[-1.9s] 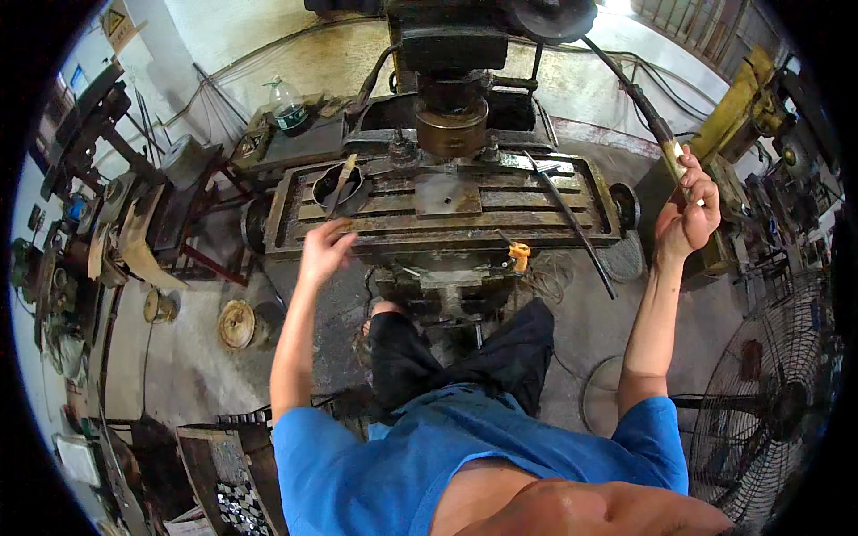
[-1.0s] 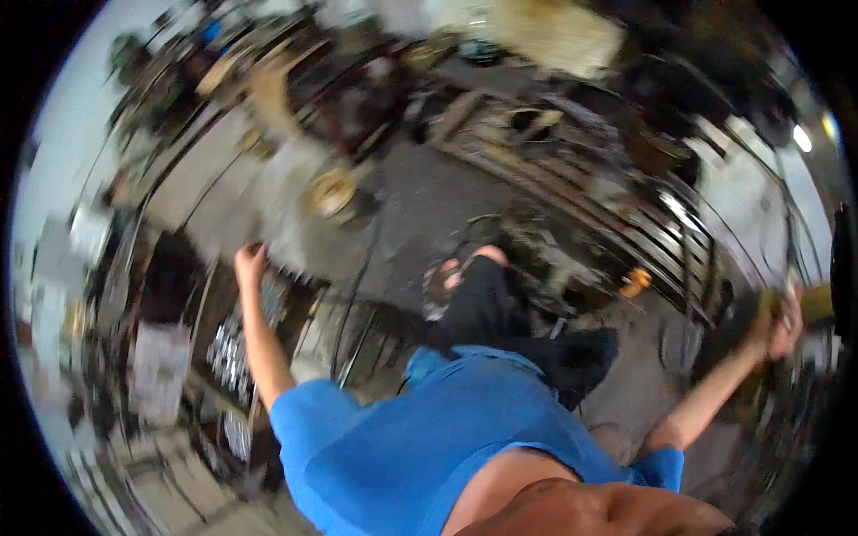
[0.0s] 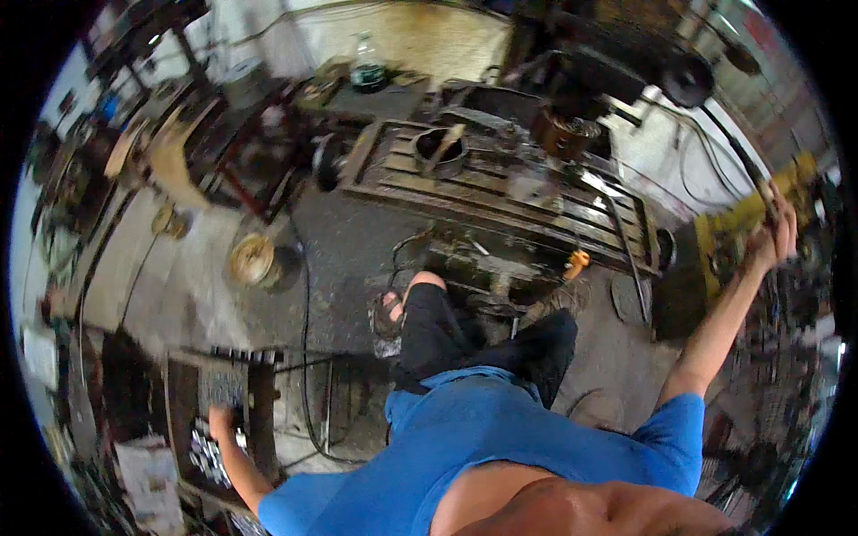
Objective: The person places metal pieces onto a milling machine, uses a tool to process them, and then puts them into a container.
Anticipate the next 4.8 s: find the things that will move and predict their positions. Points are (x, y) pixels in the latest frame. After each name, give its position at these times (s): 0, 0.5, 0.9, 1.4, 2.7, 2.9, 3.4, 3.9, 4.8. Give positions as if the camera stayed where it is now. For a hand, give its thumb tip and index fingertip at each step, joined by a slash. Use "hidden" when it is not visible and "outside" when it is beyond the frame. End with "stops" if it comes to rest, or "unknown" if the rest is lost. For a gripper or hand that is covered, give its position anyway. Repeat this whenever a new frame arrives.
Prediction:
yellow-handled metal file: (576, 260) (576, 260) (563, 256) (594, 237) (408, 317) (413, 317) (518, 318) (458, 316) (455, 318)
long milling machine feed lever: (751, 167) hidden hidden hidden (775, 113) stops
small square metal piece: hidden hidden (170, 326) (212, 263) (339, 287) (346, 283) (331, 306) (306, 390) (328, 371)
left hand: (232, 411)/(229, 412) (210, 394)/(214, 401) (162, 337)/(168, 330) (201, 269)/(212, 262) (324, 273)/(332, 275) (334, 267)/(342, 278) (317, 288)/(330, 293) (288, 378)/(302, 382) (313, 348)/(323, 351)

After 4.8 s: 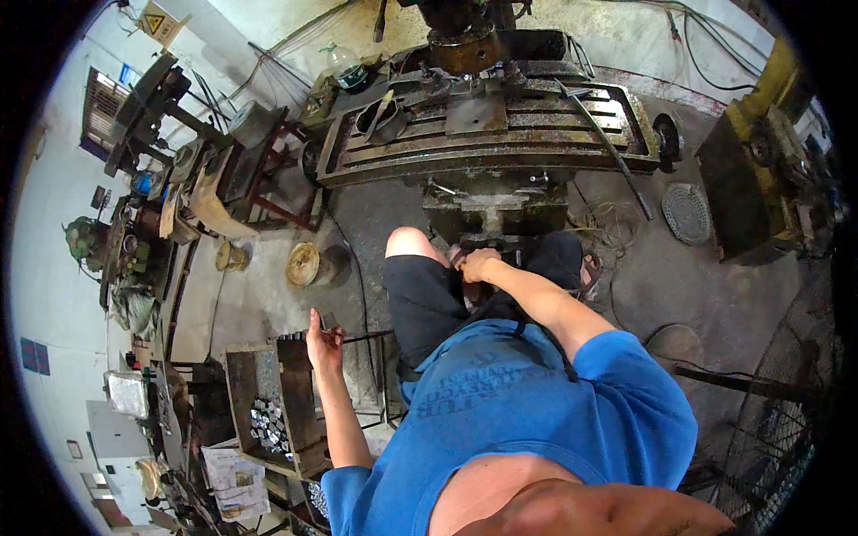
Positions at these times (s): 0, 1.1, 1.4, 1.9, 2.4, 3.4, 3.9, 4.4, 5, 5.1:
yellow-handled metal file: (459, 265) (509, 173) (528, 120) (553, 176) (546, 170) stops
small square metal piece: (328, 328) (446, 177) (447, 148) (473, 112) (485, 96) (475, 97) (478, 98) (478, 97) hidden hidden
left hand: (310, 310)/(324, 313) (444, 162)/(447, 171) (447, 141)/(448, 146) (476, 120)/(468, 114) (486, 106)/(485, 99) (482, 102)/(467, 102) (484, 103)/(466, 104) (483, 102)/(468, 103) (380, 136)/(366, 117) (377, 135)/(370, 121)
right hand: (472, 273)/(476, 265) (551, 207)/(560, 201) (561, 163)/(567, 161) (563, 192)/(569, 188) (593, 174)/(586, 159) (711, 28)/(705, 25) (708, 27)/(705, 19) (700, 59)/(705, 51) (694, 47)/(696, 43) (693, 38)/(692, 33)

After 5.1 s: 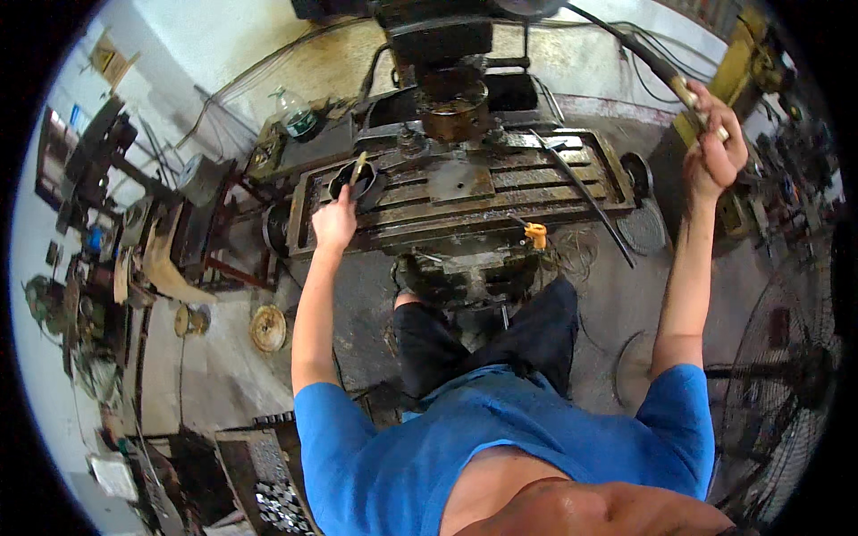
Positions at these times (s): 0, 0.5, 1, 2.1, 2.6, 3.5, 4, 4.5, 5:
yellow-handled metal file: (534, 232) (534, 232) (534, 232) (534, 232) (534, 232) (534, 232) (534, 232) (533, 222) (502, 191)
small wooden-handled brush: (354, 176) (426, 157) (438, 163) (450, 166) (454, 160) (444, 156) (350, 172) (355, 177) (355, 177)
long milling machine feed lever: (660, 67) (661, 74) (655, 85) (645, 91) (659, 81) outside outside stops
left hand: (354, 202)/(344, 185) (422, 162)/(421, 158) (427, 167)/(424, 163) (431, 174)/(433, 174) (439, 172)/(439, 167) (429, 169)/(430, 166) (350, 186)/(345, 180) (319, 218)/(312, 212) (257, 314)/(261, 316)
right hand: (711, 132)/(709, 124) (710, 139)/(707, 135) (698, 152)/(698, 151) (686, 156)/(681, 164) (703, 146)/(702, 146) unknown

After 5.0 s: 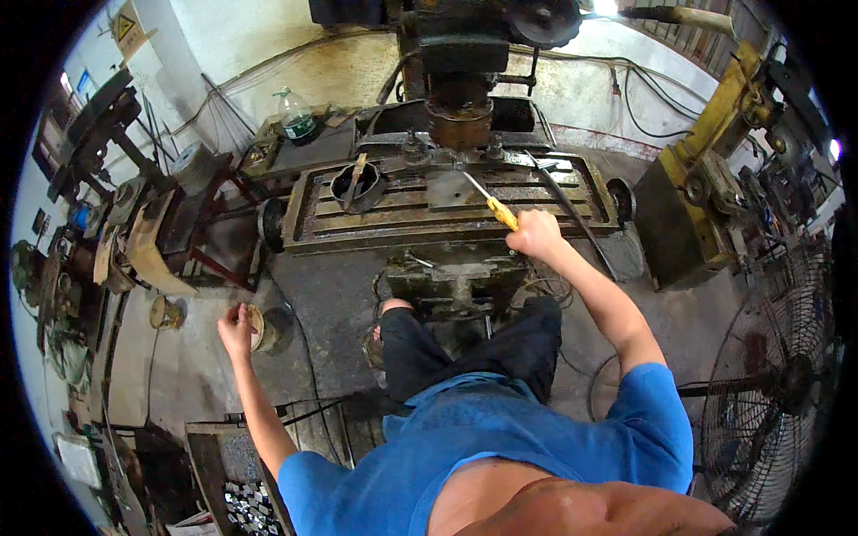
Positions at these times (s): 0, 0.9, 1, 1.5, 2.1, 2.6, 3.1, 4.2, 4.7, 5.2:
yellow-handled metal file: (493, 204) (454, 298) (438, 299) (407, 300) (400, 295) (401, 296) (401, 297) (455, 241) (405, 329) (402, 319)
left hand: (243, 304)/(246, 307) (288, 385)/(287, 384) (294, 365)/(293, 363) (348, 333)/(352, 329) (349, 333)/(356, 330) (336, 334)/(339, 330) (335, 331)/(334, 328) (357, 312)/(360, 306) (265, 405)/(257, 392) (264, 496)/(257, 489)
right hand: (517, 237)/(525, 227) (491, 309)/(494, 303) (471, 308)/(477, 303) (426, 317)/(421, 303) (418, 306)/(414, 297) (418, 311)/(416, 300) (422, 309)/(412, 298) (492, 261)/(498, 250) (449, 343)/(445, 327) (446, 332)/(440, 320)

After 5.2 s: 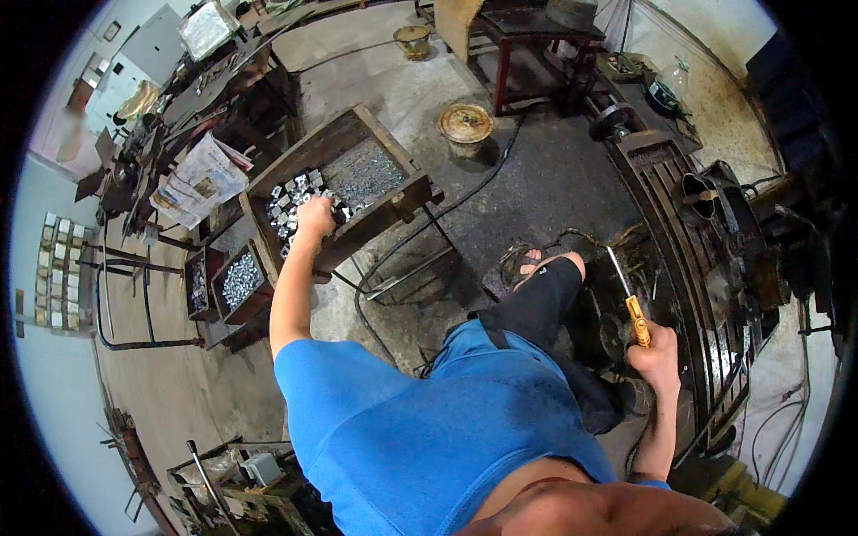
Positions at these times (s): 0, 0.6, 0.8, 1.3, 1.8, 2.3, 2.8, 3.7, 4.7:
yellow-handled metal file: (633, 303) (567, 263) (513, 209) (585, 235) (722, 359) (696, 354) (688, 371) stops
small square metal piece: (330, 202) (375, 149) (445, 160) (509, 165) (712, 261) (718, 289) (729, 280) (724, 274) (724, 274)
left hand: (326, 217)/(328, 207) (374, 148)/(375, 142) (438, 147)/(436, 148) (511, 153)/(513, 154) (712, 265)/(707, 261) (719, 290)/(722, 278) (723, 288)/(726, 280) (721, 282)/(718, 266) (721, 284)/(718, 268)
right hand: (638, 350)/(642, 338) (588, 314)/(594, 303) (542, 263)/(549, 255) (597, 293)/(602, 286) (699, 387)/(697, 389) (682, 374)/(684, 367) (687, 418)/(698, 407) unknown

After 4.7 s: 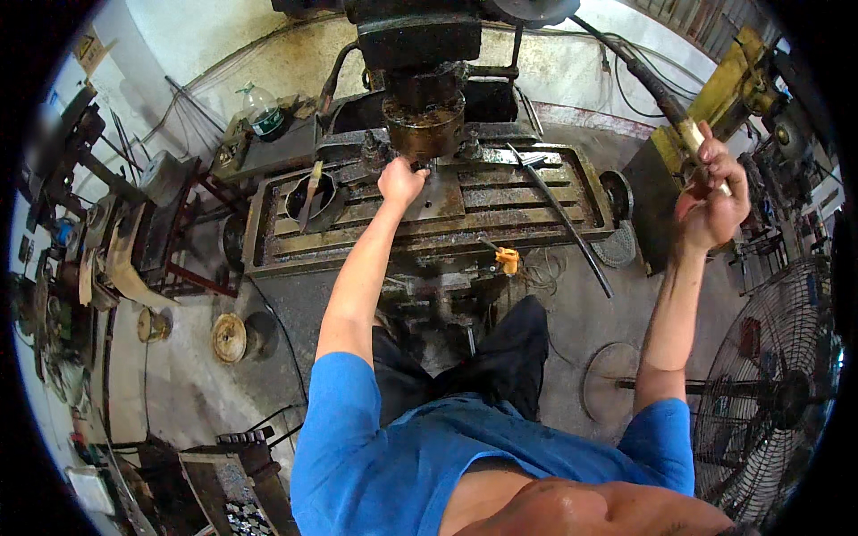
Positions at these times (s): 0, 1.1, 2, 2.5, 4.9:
small wooden-handled brush: (311, 192) (374, 188) (407, 186) (413, 188) (303, 191)
long milling machine feed lever: (661, 96) (655, 91) (647, 103) (637, 113) (692, 2)
left hand: (427, 174)/(411, 172) (357, 199)/(356, 194) (388, 195)/(390, 191) (396, 198)/(398, 192) (304, 203)/(301, 196)
right hand: (720, 191)/(716, 166) (711, 180)/(712, 155) (696, 201)/(695, 182) (680, 210)/(678, 196) (515, 272)/(512, 263)

